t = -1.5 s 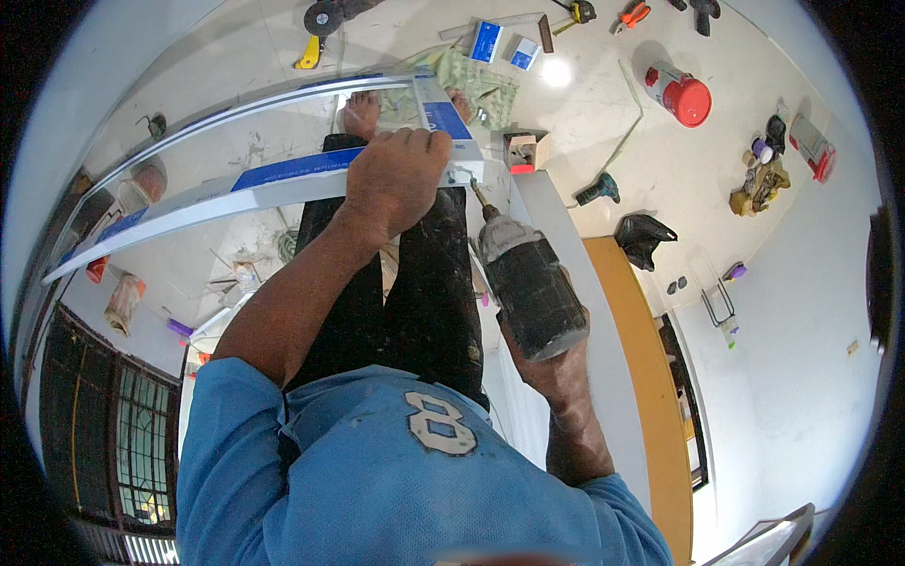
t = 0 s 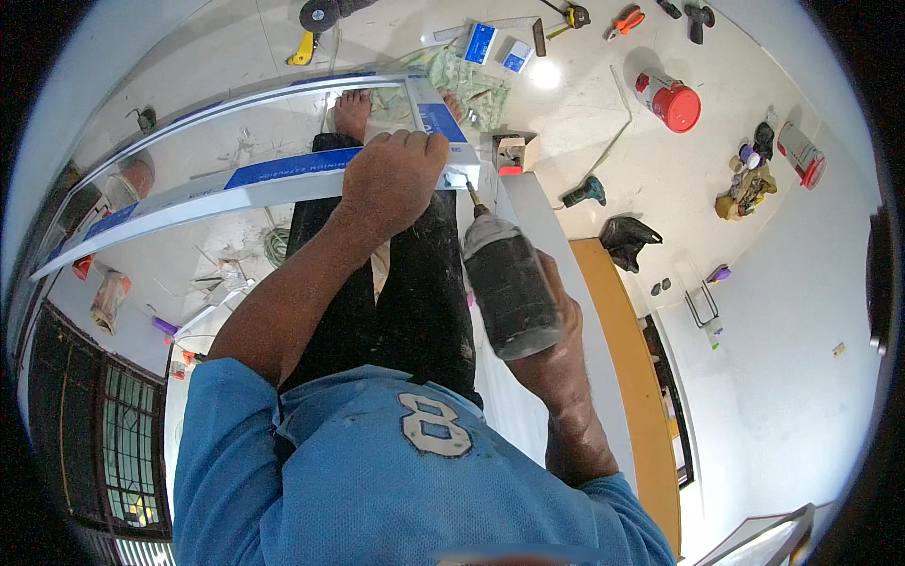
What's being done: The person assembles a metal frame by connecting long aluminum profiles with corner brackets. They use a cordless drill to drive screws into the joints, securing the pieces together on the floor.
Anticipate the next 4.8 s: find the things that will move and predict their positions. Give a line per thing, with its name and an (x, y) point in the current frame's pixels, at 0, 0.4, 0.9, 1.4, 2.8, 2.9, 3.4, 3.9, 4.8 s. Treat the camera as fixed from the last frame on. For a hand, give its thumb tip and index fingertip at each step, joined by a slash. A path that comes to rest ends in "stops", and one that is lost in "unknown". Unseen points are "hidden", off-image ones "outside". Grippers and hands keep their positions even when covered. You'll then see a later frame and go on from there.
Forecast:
black and grey cordless drill: (509, 280) (503, 266) (501, 267) (508, 266) (506, 265) (508, 265) (493, 264) (507, 275) (507, 260)
right hand: (476, 322)/(514, 247) (475, 301)/(510, 235) (479, 301)/(510, 235) (486, 289)/(509, 234) (492, 282)/(507, 227) (493, 282)/(507, 226) (495, 278)/(508, 220) (476, 314)/(513, 232) (477, 290)/(535, 209)

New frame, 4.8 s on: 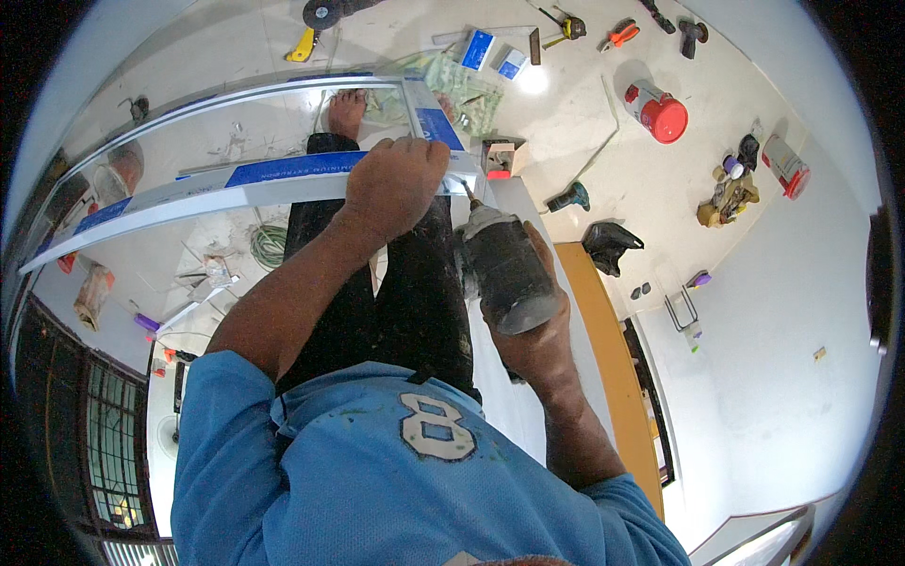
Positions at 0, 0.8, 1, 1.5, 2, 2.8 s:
aluminum frame with blue film: (269, 177) (273, 172) (272, 173) (272, 174) (283, 171) (419, 141)
black and grey cordless drill: (505, 269) (506, 267) (506, 269) (496, 273) (516, 277) (476, 112)
left hand: (423, 174)/(425, 159) (424, 173)/(430, 156) (425, 174)/(430, 156) (419, 174)/(427, 157) (415, 178)/(422, 157) (400, 196)/(408, 146)
right hand: (476, 297)/(533, 221) (477, 294)/(532, 214) (475, 297)/(529, 218) (466, 302)/(528, 219) (484, 296)/(543, 238) (460, 115)/(485, 122)

